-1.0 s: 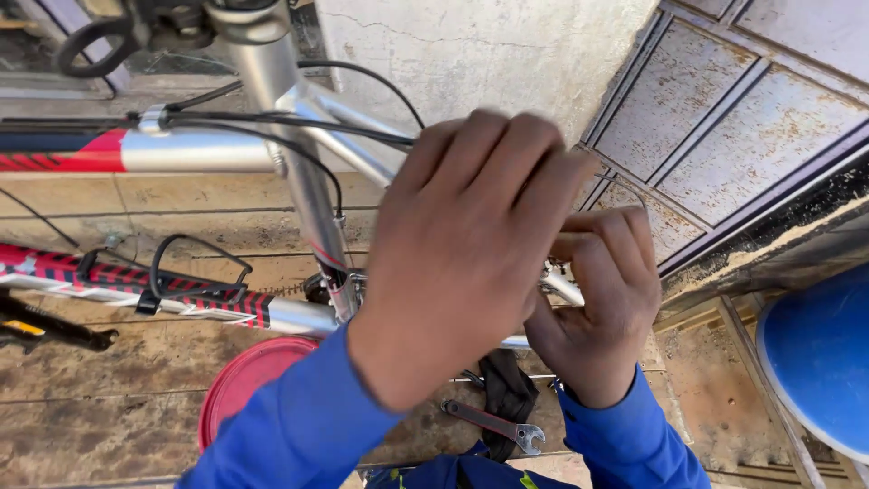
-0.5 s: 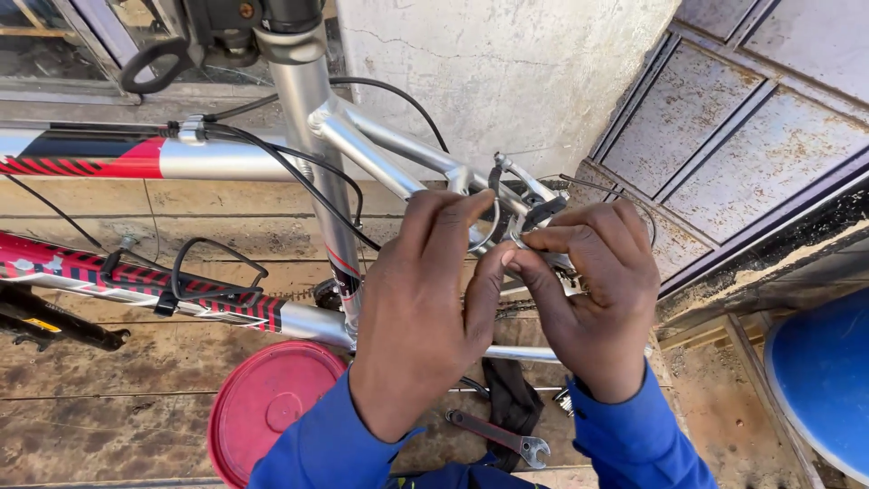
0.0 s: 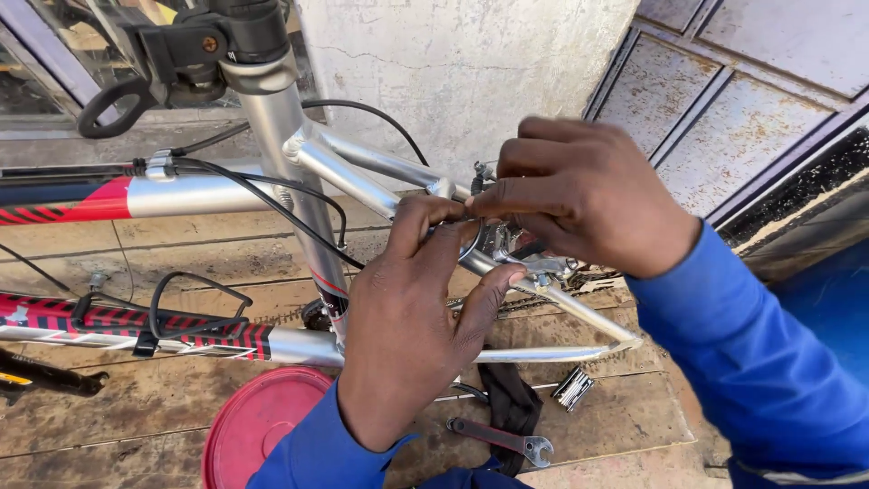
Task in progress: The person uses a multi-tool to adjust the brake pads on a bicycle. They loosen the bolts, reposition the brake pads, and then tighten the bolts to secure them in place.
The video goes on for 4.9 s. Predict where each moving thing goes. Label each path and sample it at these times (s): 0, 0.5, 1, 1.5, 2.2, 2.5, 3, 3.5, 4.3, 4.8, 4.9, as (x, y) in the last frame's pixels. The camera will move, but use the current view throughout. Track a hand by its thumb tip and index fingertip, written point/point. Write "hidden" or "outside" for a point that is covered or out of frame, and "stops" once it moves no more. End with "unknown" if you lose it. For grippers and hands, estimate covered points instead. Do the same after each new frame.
black brake cable with metal guide tube: (315, 235) (304, 234) (287, 232) (289, 237) (300, 240) (301, 237) (303, 224) (307, 221) (302, 215) (308, 220) (310, 219)
silver V-brake arms with pads: (513, 242) (503, 236) (503, 238) (504, 240) (509, 205) (509, 197) (514, 194) (522, 195) (513, 186) stops
left hand: (517, 270)/(481, 225) (502, 266)/(476, 234) (503, 262)/(464, 258) (522, 272)/(466, 232) (489, 271)/(480, 187) (509, 260)/(487, 207) (484, 225)/(492, 205) (486, 227)/(490, 205) (473, 215)/(457, 205) (479, 233)/(464, 218) (476, 237)/(465, 221)
right hand: (489, 200)/(477, 203) (487, 252)/(453, 190) (464, 194)/(456, 181) (471, 188)/(451, 175) (495, 252)/(504, 246) (511, 238)/(502, 220) (497, 240)/(501, 210) (493, 234)/(504, 211) (490, 212)/(500, 223) (490, 223)/(499, 230) (486, 220)/(502, 241)

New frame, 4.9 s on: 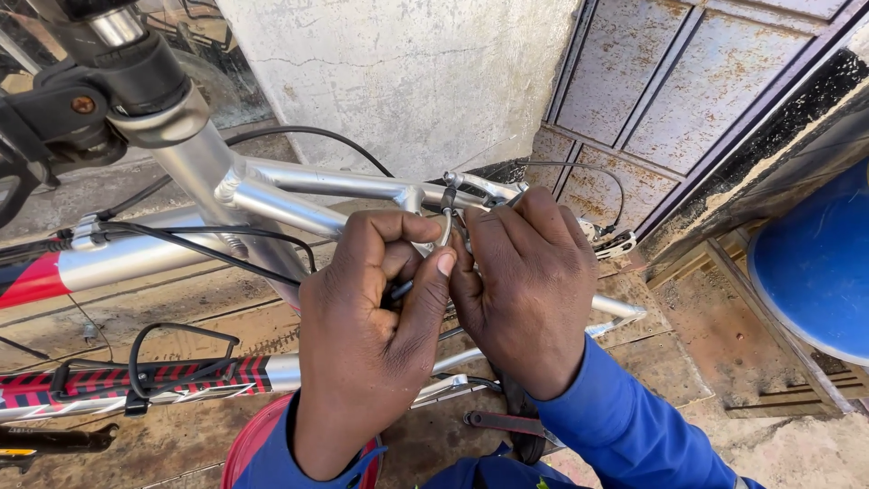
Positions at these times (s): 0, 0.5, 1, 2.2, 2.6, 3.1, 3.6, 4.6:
black brake cable with metal guide tube: (255, 269) (262, 263) (254, 259) (263, 272) (254, 287) (306, 302) (314, 310) (347, 224)
silver V-brake arms with pads: (483, 192) (476, 190) (473, 190) (475, 201) (473, 220) (465, 207) (491, 209) (497, 207)
left hand: (444, 255)/(429, 239) (444, 276)/(438, 254) (435, 273)/(423, 282) (459, 283)/(450, 284) (437, 313)/(458, 259) (437, 284)/(470, 261) (454, 204)/(469, 214) (458, 214)/(476, 205)
right hand: (453, 231)/(476, 249) (465, 238)/(466, 222) (468, 238)/(482, 239) (477, 234)/(506, 270) (488, 217)/(489, 245) (442, 274)/(498, 271) (426, 297)/(455, 256) (466, 269)/(475, 240)

